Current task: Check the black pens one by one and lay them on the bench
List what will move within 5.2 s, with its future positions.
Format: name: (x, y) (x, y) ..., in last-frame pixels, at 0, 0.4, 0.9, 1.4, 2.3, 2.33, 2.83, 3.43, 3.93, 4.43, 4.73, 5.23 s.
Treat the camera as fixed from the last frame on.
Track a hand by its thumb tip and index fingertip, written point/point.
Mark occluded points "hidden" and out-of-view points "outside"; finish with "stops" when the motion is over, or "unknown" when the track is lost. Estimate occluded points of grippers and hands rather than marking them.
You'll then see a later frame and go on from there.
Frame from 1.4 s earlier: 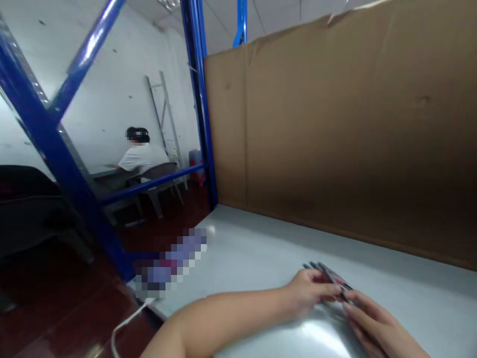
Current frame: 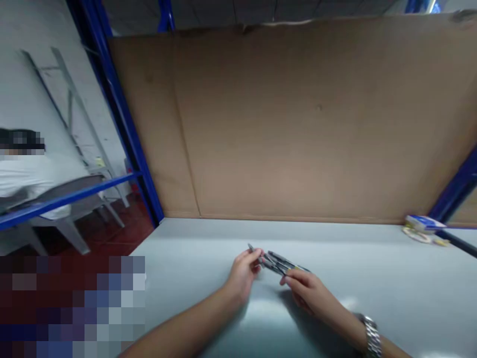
black pen: (273, 267) (275, 269) (278, 269) (278, 271) (279, 269) (279, 269) (277, 268) (279, 270) (281, 275) stops
left hand: (263, 250)/(263, 252) (265, 253)/(265, 253) (273, 260)/(273, 258) (257, 249)/(255, 248) (271, 259)/(268, 258) (271, 260)/(268, 258) (272, 260)/(272, 257) (271, 258)/(272, 253) (271, 259)/(272, 255) (271, 258)/(272, 255) (273, 261)/(271, 261) (276, 266)/(276, 259)
right hand: (283, 277)/(283, 288) (283, 280)/(282, 292) (282, 278)/(282, 290) (284, 279)/(283, 289) (283, 282)/(290, 280) (283, 281)/(291, 281) (279, 268)/(284, 277) (276, 278)/(286, 282) (280, 268)/(280, 287) (278, 276)/(278, 288) (278, 289)/(286, 281) (273, 282)/(282, 281)

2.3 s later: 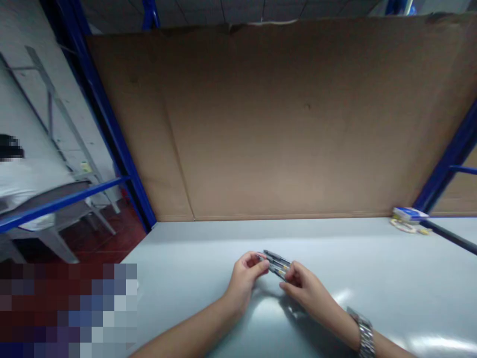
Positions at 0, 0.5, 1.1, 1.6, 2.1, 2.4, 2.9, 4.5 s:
right hand: (282, 283)/(290, 282) (278, 270)/(283, 278) (275, 280)/(286, 283) (279, 270)/(280, 289) (277, 279)/(277, 290) (277, 292)/(285, 283) (272, 285)/(281, 282) (276, 282)/(279, 282)

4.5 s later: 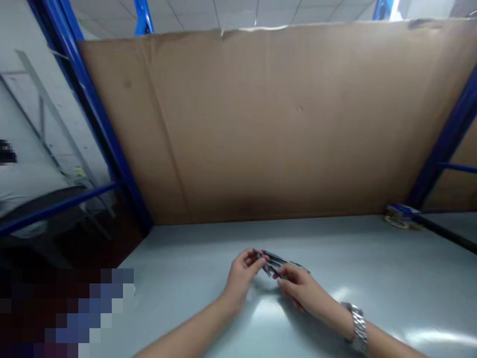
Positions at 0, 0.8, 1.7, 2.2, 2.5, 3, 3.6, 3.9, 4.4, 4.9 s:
black pen: (274, 272) (274, 271) (275, 271) (274, 271) (273, 270) (275, 272) (277, 273) (277, 273) (268, 284) (268, 282)
left hand: (266, 258)/(262, 254) (253, 250)/(251, 252) (267, 263)/(265, 261) (265, 260)/(266, 255) (264, 259)/(264, 253) (264, 258)/(264, 254) (263, 258)/(260, 251) (261, 254)/(258, 251) (264, 256)/(266, 256) (261, 254)/(261, 255)
right hand: (275, 282)/(277, 282) (278, 283)/(280, 279) (279, 283)/(284, 280) (278, 283)/(285, 280) (277, 274)/(280, 280) (277, 276)/(280, 284) (276, 283)/(285, 281) (275, 281)/(275, 273) (274, 336)/(268, 321) (274, 321)/(269, 307)

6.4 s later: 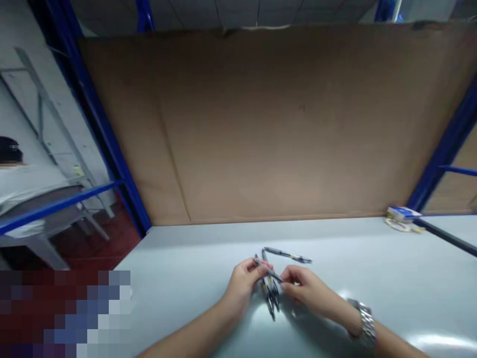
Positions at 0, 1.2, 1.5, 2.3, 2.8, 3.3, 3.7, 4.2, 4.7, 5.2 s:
black pen: (274, 274) (276, 274) (277, 277) (283, 269) (281, 273) (281, 276) (280, 276) (280, 275) (279, 271) (277, 278)
left hand: (270, 267)/(269, 268) (271, 268)/(267, 264) (269, 264)/(263, 271) (257, 255)/(255, 257) (261, 256)/(260, 258) (260, 257)/(257, 260) (261, 257)/(257, 260) (267, 261)/(260, 264) (252, 251)/(252, 257) (247, 250)/(245, 257)
right hand: (280, 288)/(285, 289) (279, 277)/(279, 290) (282, 284)/(285, 287) (285, 273)/(283, 278) (284, 279)/(282, 285) (284, 283)/(281, 289) (284, 283)/(280, 289) (281, 280)/(278, 287) (282, 278)/(280, 286) (281, 285)/(279, 292)

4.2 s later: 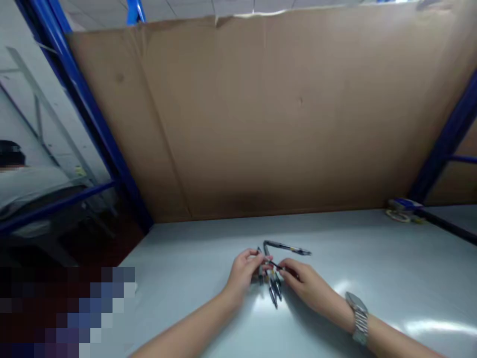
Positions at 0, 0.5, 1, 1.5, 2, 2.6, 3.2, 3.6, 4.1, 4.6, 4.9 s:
black pen: (279, 266) (279, 264) (277, 270) (276, 269) (278, 269) (278, 266) (277, 263) (277, 265) (277, 265) (275, 270) (276, 284)
left hand: (267, 254)/(261, 257) (253, 245)/(252, 250) (247, 244)/(245, 251) (249, 244)/(247, 250) (262, 251)/(260, 257) (266, 256)/(266, 255) (265, 257)/(264, 252) (264, 257)/(263, 252) (263, 254)/(262, 251) (260, 251)/(259, 252) (262, 250)/(262, 256)
right hand: (281, 272)/(278, 278) (282, 269)/(280, 278) (281, 276)/(280, 283) (281, 275)/(277, 281) (283, 276)/(286, 277) (280, 277)/(283, 275) (283, 266)/(285, 277) (281, 267)/(284, 279) (280, 271)/(282, 278) (278, 281)/(271, 270) (284, 338)/(269, 306)

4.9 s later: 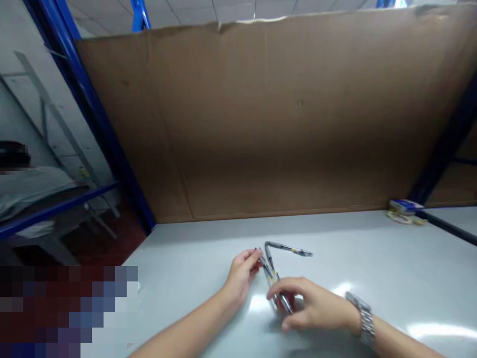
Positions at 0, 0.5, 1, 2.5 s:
black pen: (277, 283) (275, 285) (294, 240) (296, 248)
black pen: (268, 280) (268, 280) (265, 283) (275, 268)
left hand: (262, 251)/(262, 256) (264, 252)/(263, 258) (262, 278)/(275, 267) (259, 249)/(261, 245)
right hand: (284, 337)/(269, 305) (283, 347)/(271, 315) (299, 242)/(296, 242) (280, 274)/(285, 282)

